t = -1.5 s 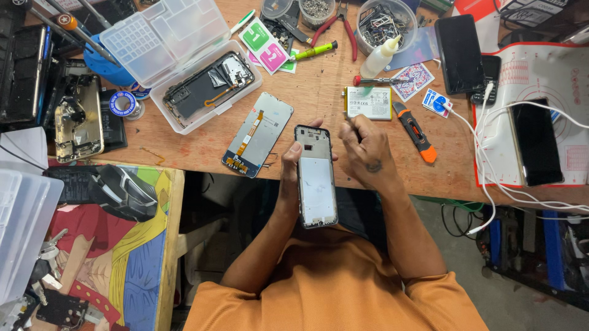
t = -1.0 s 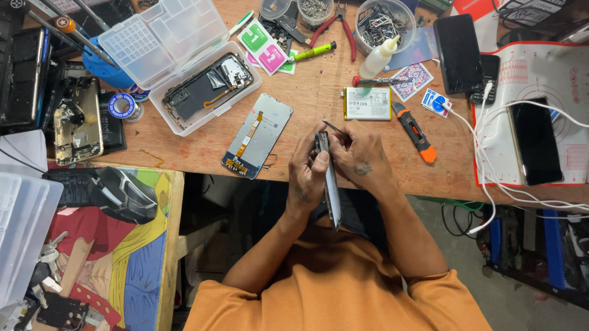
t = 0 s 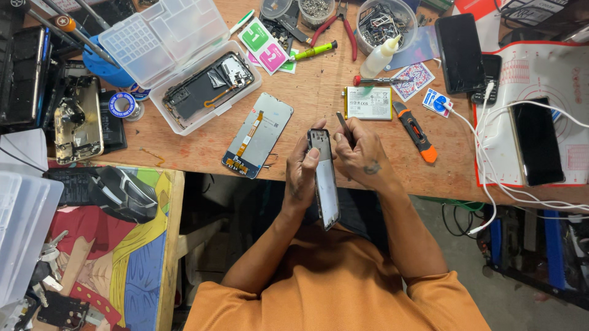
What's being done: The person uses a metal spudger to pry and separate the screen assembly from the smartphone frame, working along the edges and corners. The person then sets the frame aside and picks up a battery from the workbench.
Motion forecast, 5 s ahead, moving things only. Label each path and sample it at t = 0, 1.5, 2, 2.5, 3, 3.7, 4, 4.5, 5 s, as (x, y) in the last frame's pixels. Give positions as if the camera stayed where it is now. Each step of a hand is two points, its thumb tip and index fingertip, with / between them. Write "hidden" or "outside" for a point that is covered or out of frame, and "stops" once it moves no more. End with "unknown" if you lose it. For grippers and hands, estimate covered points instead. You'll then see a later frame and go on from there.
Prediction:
metal tweezers used as spudger: (346, 131) (347, 170) (351, 162) (364, 149) (362, 158) (363, 151) (367, 150) (364, 159) (355, 163)
left hand: (314, 152)/(322, 123) (307, 147)/(319, 125) (295, 145)/(319, 127) (289, 144)/(321, 126) (292, 145)/(317, 125) (290, 147)/(321, 128) (288, 143)/(322, 125) (289, 147)/(319, 132) (295, 151)/(319, 132)
right hand: (338, 135)/(341, 140) (333, 158)/(342, 156) (340, 152)/(349, 155) (362, 145)/(362, 143) (352, 150)/(357, 151) (356, 146)/(358, 147) (362, 145)/(363, 145) (354, 150)/(358, 152) (347, 152)/(351, 157)

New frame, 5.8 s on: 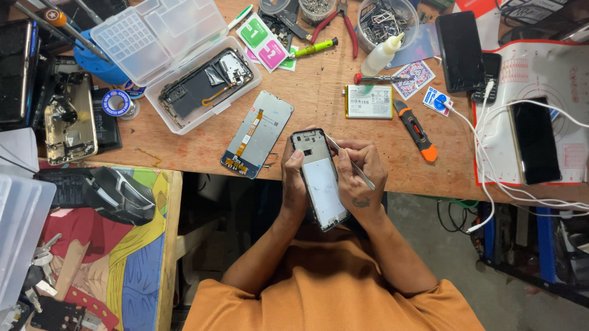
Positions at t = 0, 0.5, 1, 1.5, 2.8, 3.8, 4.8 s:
metal tweezers used as spudger: (352, 163) (354, 158) (365, 144) (368, 146) (370, 157) (363, 161) (364, 162)
left hand: (297, 152)/(314, 131) (294, 148)/(316, 131) (289, 145)/(319, 131) (288, 143)/(321, 132) (290, 143)/(326, 144) (290, 147)/(321, 150) (289, 148)/(325, 148)
right hand: (342, 151)/(345, 156) (344, 148)/(348, 151) (360, 138)/(361, 137) (363, 142)/(363, 141) (352, 150)/(350, 142) (345, 149)/(345, 143) (347, 149)/(346, 144)

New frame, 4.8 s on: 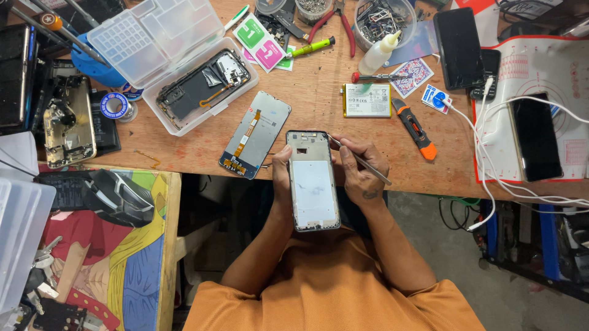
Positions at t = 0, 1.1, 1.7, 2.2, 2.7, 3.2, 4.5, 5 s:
smartphone frame with white inner panel: (313, 180) (310, 182) (310, 183) (312, 183) (313, 183) (320, 182) (305, 174) (266, 154)
metal tweezers used as spudger: (361, 161) (362, 150) (366, 140) (375, 142) (365, 149) (357, 153) (379, 154) (329, 137)
left hand: (285, 148)/(322, 148) (289, 143)/(327, 146) (289, 144)/(328, 146) (289, 144)/(328, 147) (297, 146)/(323, 147) (307, 145)/(324, 148) (288, 134)/(317, 137) (236, 120)/(266, 98)
right hand: (343, 148)/(342, 143) (343, 145)/(341, 141) (352, 140)/(345, 136) (365, 142)/(355, 138) (334, 143)/(339, 131) (340, 137)/(344, 132) (359, 140)/(352, 128) (313, 138)/(308, 112)

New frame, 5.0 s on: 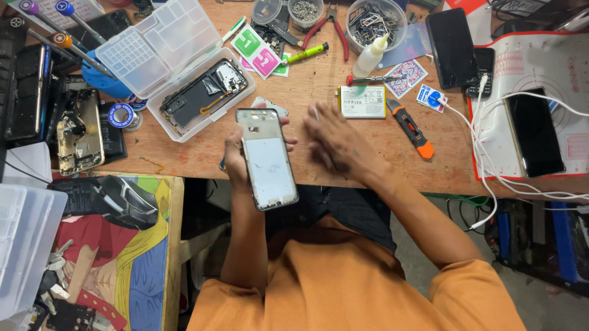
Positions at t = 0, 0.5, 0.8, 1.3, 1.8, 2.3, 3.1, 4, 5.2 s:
smartphone frame with white inner panel: (266, 158) (269, 149) (268, 151) (306, 150) (284, 146) (285, 148) (285, 147) (287, 147) (290, 142)
metal tweezers used as spudger: (327, 140) (337, 137) (355, 192) (379, 136) (369, 153) (352, 179) (346, 177) (342, 172) (342, 179)
left hand: (236, 127)/(264, 105) (242, 114)/(272, 97) (238, 116)/(273, 106) (299, 152)/(310, 127) (314, 145)/(301, 123) (313, 153)/(310, 148) (308, 158)/(310, 150) (308, 157)/(311, 152) (307, 154)/(304, 159)
right hand: (311, 141)/(305, 116) (312, 150)/(314, 114) (320, 190)/(314, 180) (349, 128)/(351, 122) (356, 137)/(350, 121) (341, 161)/(345, 158) (333, 163)/(341, 162) (331, 160)/(337, 159) (330, 162)/(336, 160)

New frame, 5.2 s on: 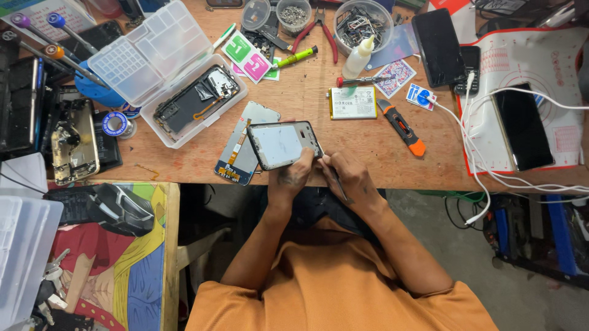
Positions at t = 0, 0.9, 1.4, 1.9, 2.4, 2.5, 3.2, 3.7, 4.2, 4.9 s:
smartphone frame with white inner panel: (284, 144) (283, 145) (276, 148) (283, 163) (289, 168) (289, 168) (283, 167) (297, 170) (293, 170) (283, 167)
metal tweezers used as spudger: (336, 178) (331, 156) (362, 164) (357, 154) (343, 155) (346, 154) (350, 153) (336, 159) (339, 157) (360, 160)
left hand: (301, 155)/(298, 160) (302, 155)/(298, 159) (303, 153)/(303, 146) (310, 165)/(298, 132) (315, 168)/(301, 138) (314, 166)/(301, 137) (309, 169)/(296, 137) (318, 175)/(304, 144) (315, 174)/(303, 144) (308, 171)/(295, 140)
right hand: (323, 162)/(329, 160) (317, 144)/(323, 139) (347, 156)/(340, 142) (329, 151)/(334, 141) (326, 146)/(330, 143) (328, 145)/(330, 142) (334, 145)/(334, 138) (324, 154)/(328, 150) (326, 155)/(330, 150) (342, 144)/(348, 155)

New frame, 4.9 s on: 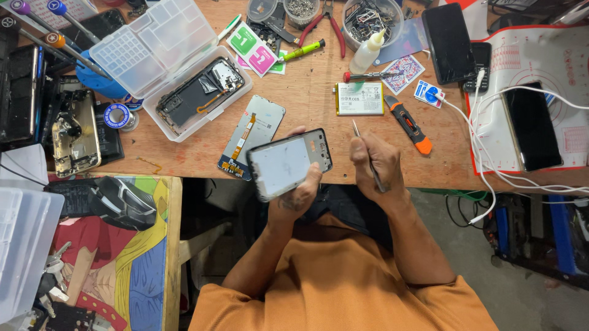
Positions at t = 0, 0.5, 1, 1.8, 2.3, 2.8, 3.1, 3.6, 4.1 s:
smartphone frame with white inner panel: (289, 164) (282, 161) (282, 162) (276, 127) (297, 123) (300, 123) (297, 124) (297, 124) (302, 125)
metal tweezers used as spudger: (368, 158) (356, 155) (353, 180) (361, 175) (351, 181) (342, 185) (347, 182) stops
left hand: (314, 168)/(302, 137) (309, 164)/(296, 132) (310, 161)/(294, 128) (280, 129)/(302, 109) (267, 101)/(324, 114) (269, 104)/(319, 113) (266, 104)/(321, 116) (266, 105)/(315, 112) (271, 107)/(319, 115)
right hand: (350, 141)/(356, 153) (339, 143)/(339, 144) (338, 172)/(335, 169) (346, 172)/(347, 159) (334, 181)/(335, 176) (326, 181)/(327, 178) (330, 176)/(332, 174) (330, 176)/(331, 175) (329, 179)/(327, 177)

